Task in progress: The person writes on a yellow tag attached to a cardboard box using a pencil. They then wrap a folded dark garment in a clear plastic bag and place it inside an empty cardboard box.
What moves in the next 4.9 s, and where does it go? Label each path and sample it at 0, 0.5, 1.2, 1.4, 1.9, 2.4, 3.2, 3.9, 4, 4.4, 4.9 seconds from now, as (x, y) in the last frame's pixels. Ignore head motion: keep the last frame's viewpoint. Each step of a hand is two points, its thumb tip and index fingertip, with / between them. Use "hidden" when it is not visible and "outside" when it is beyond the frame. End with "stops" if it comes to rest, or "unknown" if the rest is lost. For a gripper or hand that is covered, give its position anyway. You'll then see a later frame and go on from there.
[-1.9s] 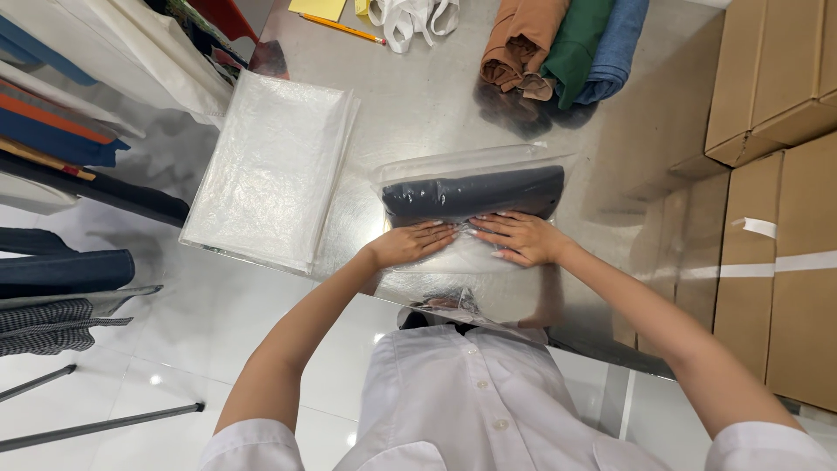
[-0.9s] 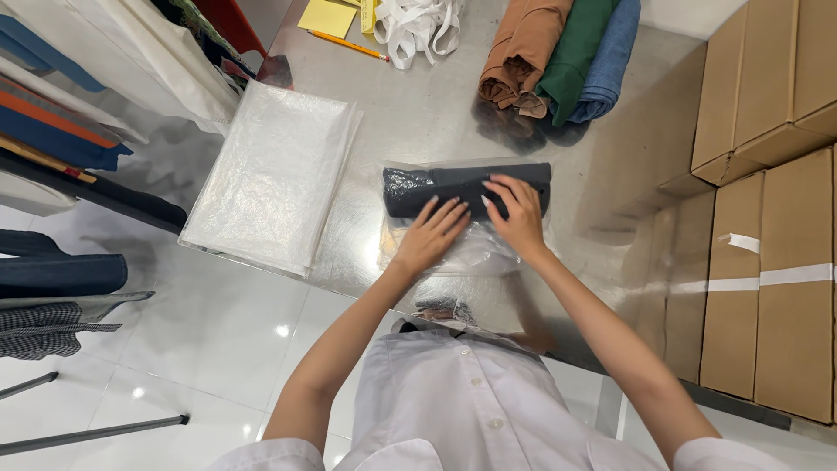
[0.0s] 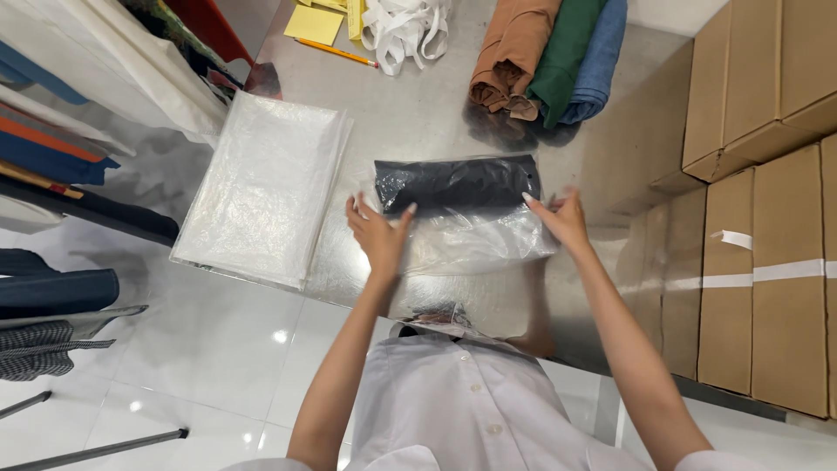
dark rolled garment in clear plastic bag: (458, 201) (458, 198) (386, 168) (330, 155) (309, 163) (300, 156) stops
brown cardboard box with hinged lid: hidden hidden hidden hidden hidden outside outside outside outside outside (734, 31)
left hand: (418, 208)/(361, 192) (403, 211)/(380, 214) (312, 189)/(309, 200) (253, 181)/(252, 173) (219, 181)/(180, 163) (298, 107)/(296, 98) outside outside outside (758, 16)/(735, 22) (586, 149)/(533, 125)
right hand: (526, 201)/(564, 185) (518, 201)/(534, 214) (458, 164)/(459, 161) (397, 155)/(401, 149) (390, 169)/(400, 148) (504, 146)/(510, 134) outside outside outside outside (613, 217)/(624, 199)

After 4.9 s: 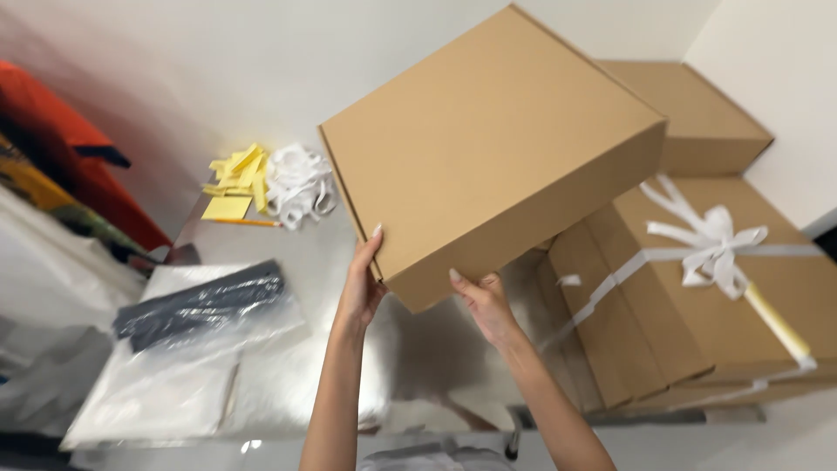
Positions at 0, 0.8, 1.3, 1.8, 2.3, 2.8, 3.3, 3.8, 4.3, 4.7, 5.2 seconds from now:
dark rolled garment in clear plastic bag: (205, 317) (205, 317) (205, 317) (205, 317) (205, 317) (205, 317) (205, 317) (219, 305) (206, 302) (222, 299) (425, 297)
brown cardboard box with hinged lid: (490, 157) (450, 364) (442, 352) (446, 289) (439, 261) stops
left hand: (383, 222)/(372, 224) (301, 412)/(315, 381) (318, 358)/(314, 334) (322, 220)/(321, 238) (347, 194)/(349, 192) (286, 262)/(293, 263) (133, 332)/(137, 339) (116, 317)/(124, 350) (131, 322)/(142, 337) (141, 306)/(155, 320) (363, 281)/(362, 293)
right hand: (448, 271)/(451, 257) (547, 446)/(542, 435) (553, 352)/(546, 336) (622, 210)/(573, 190) (549, 173)/(540, 165) (443, 194)/(439, 192) (262, 266)/(272, 258) (278, 268)/(299, 283) (270, 262)/(282, 269) (304, 263)/(314, 270) (498, 295)/(504, 299)

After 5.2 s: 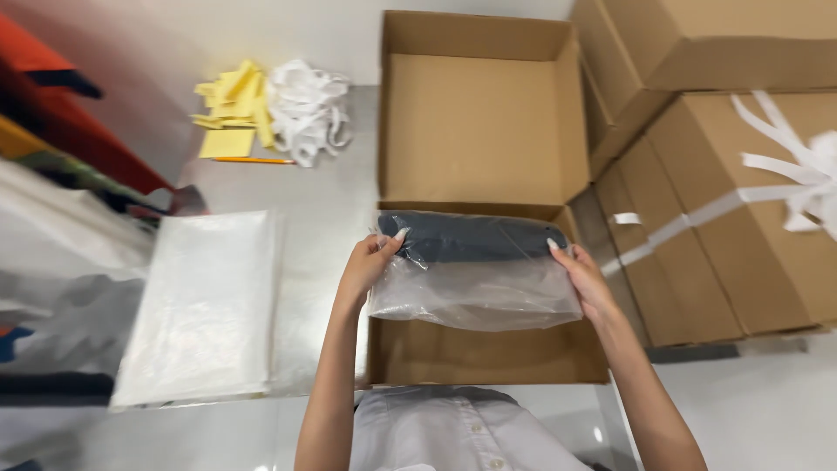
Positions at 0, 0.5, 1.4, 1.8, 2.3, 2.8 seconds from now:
dark rolled garment in clear plastic bag: (473, 254) (470, 243) (477, 241) (486, 237) stops
brown cardboard box with hinged lid: (479, 209) (479, 209) (479, 209) (479, 209) (479, 199) (459, 203)
left hand: (402, 239)/(400, 250) (414, 253)/(406, 243) (452, 271)/(457, 243) (406, 211)/(403, 201) (392, 146)/(386, 152) (368, 195)/(362, 190)
right hand: (550, 246)/(553, 249) (526, 249)/(536, 242) (455, 280)/(447, 258) (571, 257)/(582, 224) (568, 256)/(571, 247) (569, 227)/(605, 206)

